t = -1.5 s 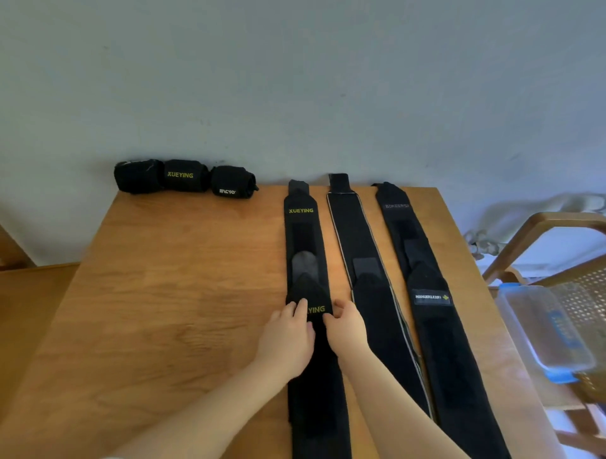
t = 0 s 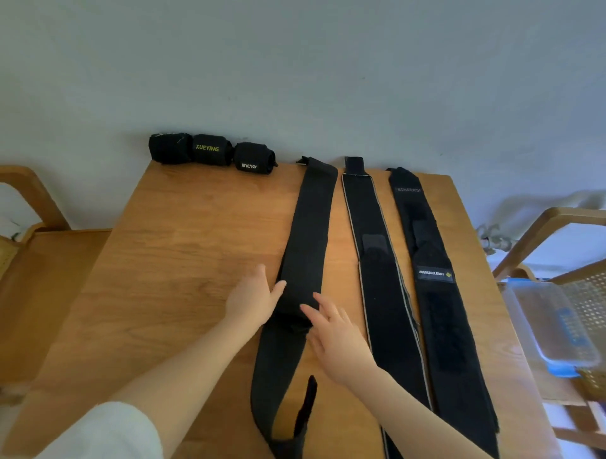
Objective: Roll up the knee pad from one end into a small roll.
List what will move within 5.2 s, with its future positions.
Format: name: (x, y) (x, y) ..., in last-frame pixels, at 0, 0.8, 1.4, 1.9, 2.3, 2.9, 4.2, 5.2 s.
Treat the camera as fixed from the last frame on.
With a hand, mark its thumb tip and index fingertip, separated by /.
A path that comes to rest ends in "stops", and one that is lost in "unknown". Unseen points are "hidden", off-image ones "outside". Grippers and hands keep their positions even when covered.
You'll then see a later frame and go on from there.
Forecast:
black knee wrap with yellow XUEYING logo: (295, 298) (313, 321) (310, 320) (308, 320) (310, 315) (310, 312) (312, 293) (314, 277)
left hand: (284, 276)/(261, 259) (292, 372)/(303, 358) outside/(292, 448) outside/(291, 456) (294, 449)/(291, 440) (304, 457)/(298, 445) (301, 402)/(303, 389) (299, 366)/(299, 347)
right hand: (305, 330)/(298, 297) (328, 363)/(317, 342) outside/(309, 450) outside outside/(318, 455) outside/(313, 441) (308, 414)/(306, 390) (316, 356)/(316, 345)

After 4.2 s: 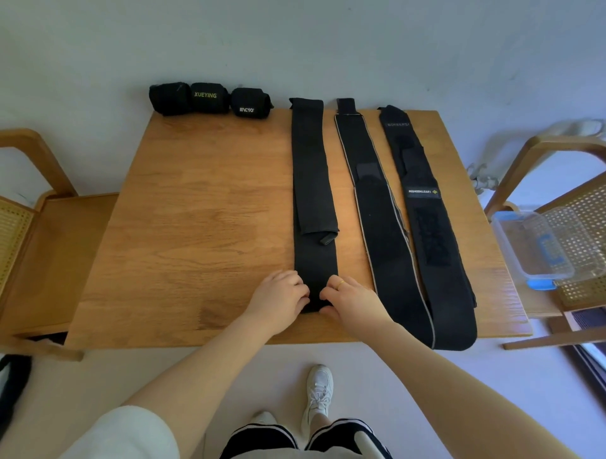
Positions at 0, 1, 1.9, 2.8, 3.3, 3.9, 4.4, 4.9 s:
black knee wrap with yellow XUEYING logo: (314, 210) (316, 197) (311, 184) (310, 183) (308, 174) (308, 170) (306, 160) (302, 166)
left hand: (311, 293)/(312, 288) (308, 267)/(307, 255) (309, 249)/(313, 242) (310, 237)/(317, 224) (310, 229)/(315, 216) (310, 207)/(313, 208) (309, 192)/(307, 186) (308, 209)/(303, 189)
right hand: (318, 302)/(315, 288) (321, 260)/(321, 254) (320, 244)/(321, 236) (322, 251)/(312, 235) (322, 228)/(319, 219) (314, 222)/(312, 210) (313, 199)/(320, 195) (310, 206)/(311, 193)

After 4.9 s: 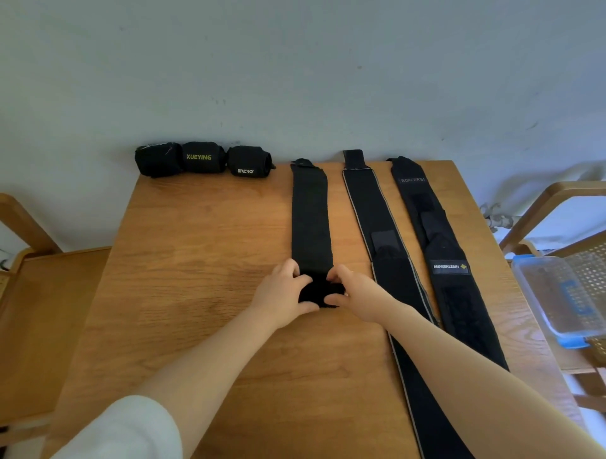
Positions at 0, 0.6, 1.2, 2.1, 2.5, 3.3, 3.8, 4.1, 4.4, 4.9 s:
black knee wrap with yellow XUEYING logo: (312, 244) (308, 286) (289, 284) (286, 280) (284, 306) (240, 328) (244, 331) (241, 332) (235, 345) (228, 352)
left hand: (321, 299)/(313, 269) (302, 346)/(298, 324) (276, 322)/(274, 299) (279, 329)/(281, 306) (271, 312)/(272, 285) (197, 336)/(208, 316) (194, 346)/(209, 324) (192, 348)/(205, 327) (187, 369)/(202, 344) (183, 381)/(198, 356)
right hand: (324, 297)/(323, 275) (304, 327)/(312, 341) (311, 314)/(282, 295) (300, 309)/(292, 302) (300, 296)/(293, 290) (267, 307)/(281, 290) (266, 304)/(273, 306) (262, 308)/(262, 305) (257, 312)/(249, 316) (249, 330)/(250, 326)

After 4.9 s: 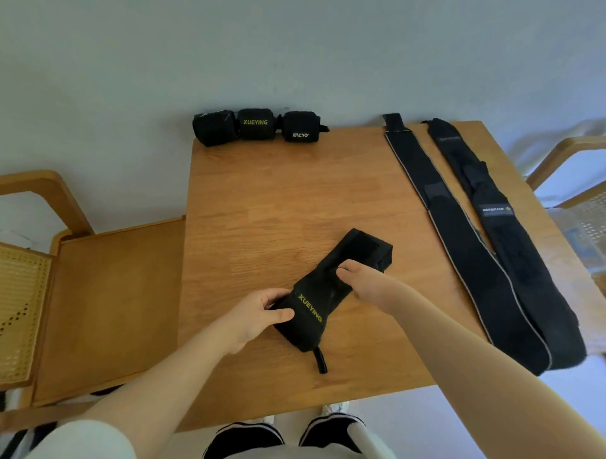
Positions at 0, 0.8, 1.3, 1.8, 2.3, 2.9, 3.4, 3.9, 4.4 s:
black knee wrap with yellow XUEYING logo: (324, 289) (308, 305) (299, 297) (314, 286) (373, 279) (384, 245) (354, 258) (326, 257) (348, 259)
left hand: (292, 314)/(299, 294) (267, 328)/(282, 310) (270, 326)/(276, 303) (300, 289)/(307, 240) (375, 245)/(378, 235) (370, 217)/(365, 219) (331, 235)/(326, 228) (305, 227)/(294, 210) (330, 221)/(326, 196)
right hand: (340, 268)/(334, 269) (323, 278)/(325, 268) (271, 330)/(280, 298) (302, 302)/(310, 260) (372, 272)/(381, 230) (414, 286)/(403, 251) (384, 265)/(379, 262) (387, 289)/(387, 290) (356, 229)/(348, 217)

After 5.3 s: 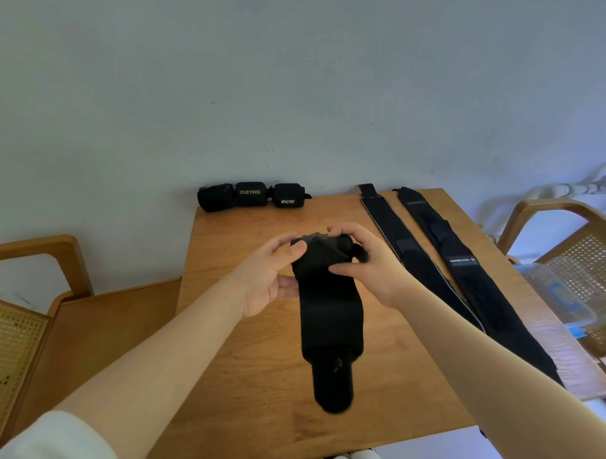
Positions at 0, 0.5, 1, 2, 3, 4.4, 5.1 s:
black knee wrap with yellow XUEYING logo: (328, 289) (321, 276) (325, 272) (354, 266) (386, 263) (323, 191) (320, 187)
left hand: (308, 248)/(310, 240) (312, 273)/(319, 241) (314, 259)/(315, 248) (352, 267)/(349, 249) (368, 266)/(365, 247) (314, 194)/(316, 192) (304, 209)/(302, 187)
right hand: (330, 267)/(326, 237) (325, 265)/(322, 246) (330, 278)/(324, 237) (365, 257)/(367, 263) (394, 266)/(365, 258) (316, 201)/(330, 181) (336, 209)/(340, 186)

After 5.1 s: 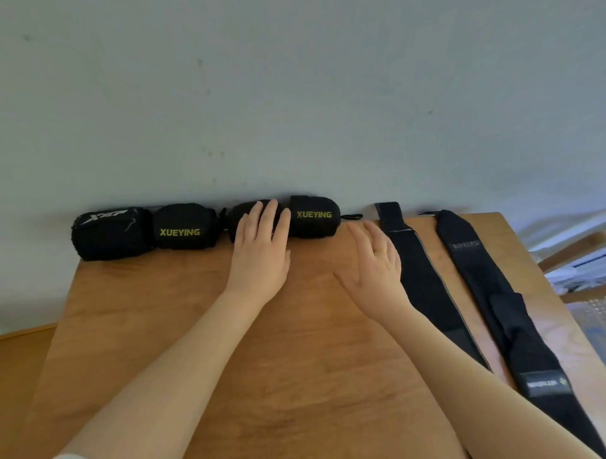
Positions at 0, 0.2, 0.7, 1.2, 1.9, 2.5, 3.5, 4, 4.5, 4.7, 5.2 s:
black knee wrap with white edging: (445, 317) (445, 317) (405, 367) (398, 347) (382, 366) (391, 377) (397, 339) (390, 371) (376, 349) (373, 345) (372, 356)
left hand: (281, 257)/(280, 217) (349, 314)/(357, 282) outside/(480, 414) (518, 406)/(504, 391) (464, 421)/(439, 373) outside outside (478, 449)/(438, 411) (489, 367)/(447, 355) (502, 382)/(473, 376) (449, 406)/(426, 337)
right hand: (338, 268)/(349, 223) (417, 347)/(418, 308) (507, 429)/(506, 380) (509, 445)/(479, 387) (438, 353)/(417, 320) outside outside (480, 458)/(474, 404) (464, 412)/(442, 378) (474, 396)/(454, 392) (458, 401)/(451, 349)

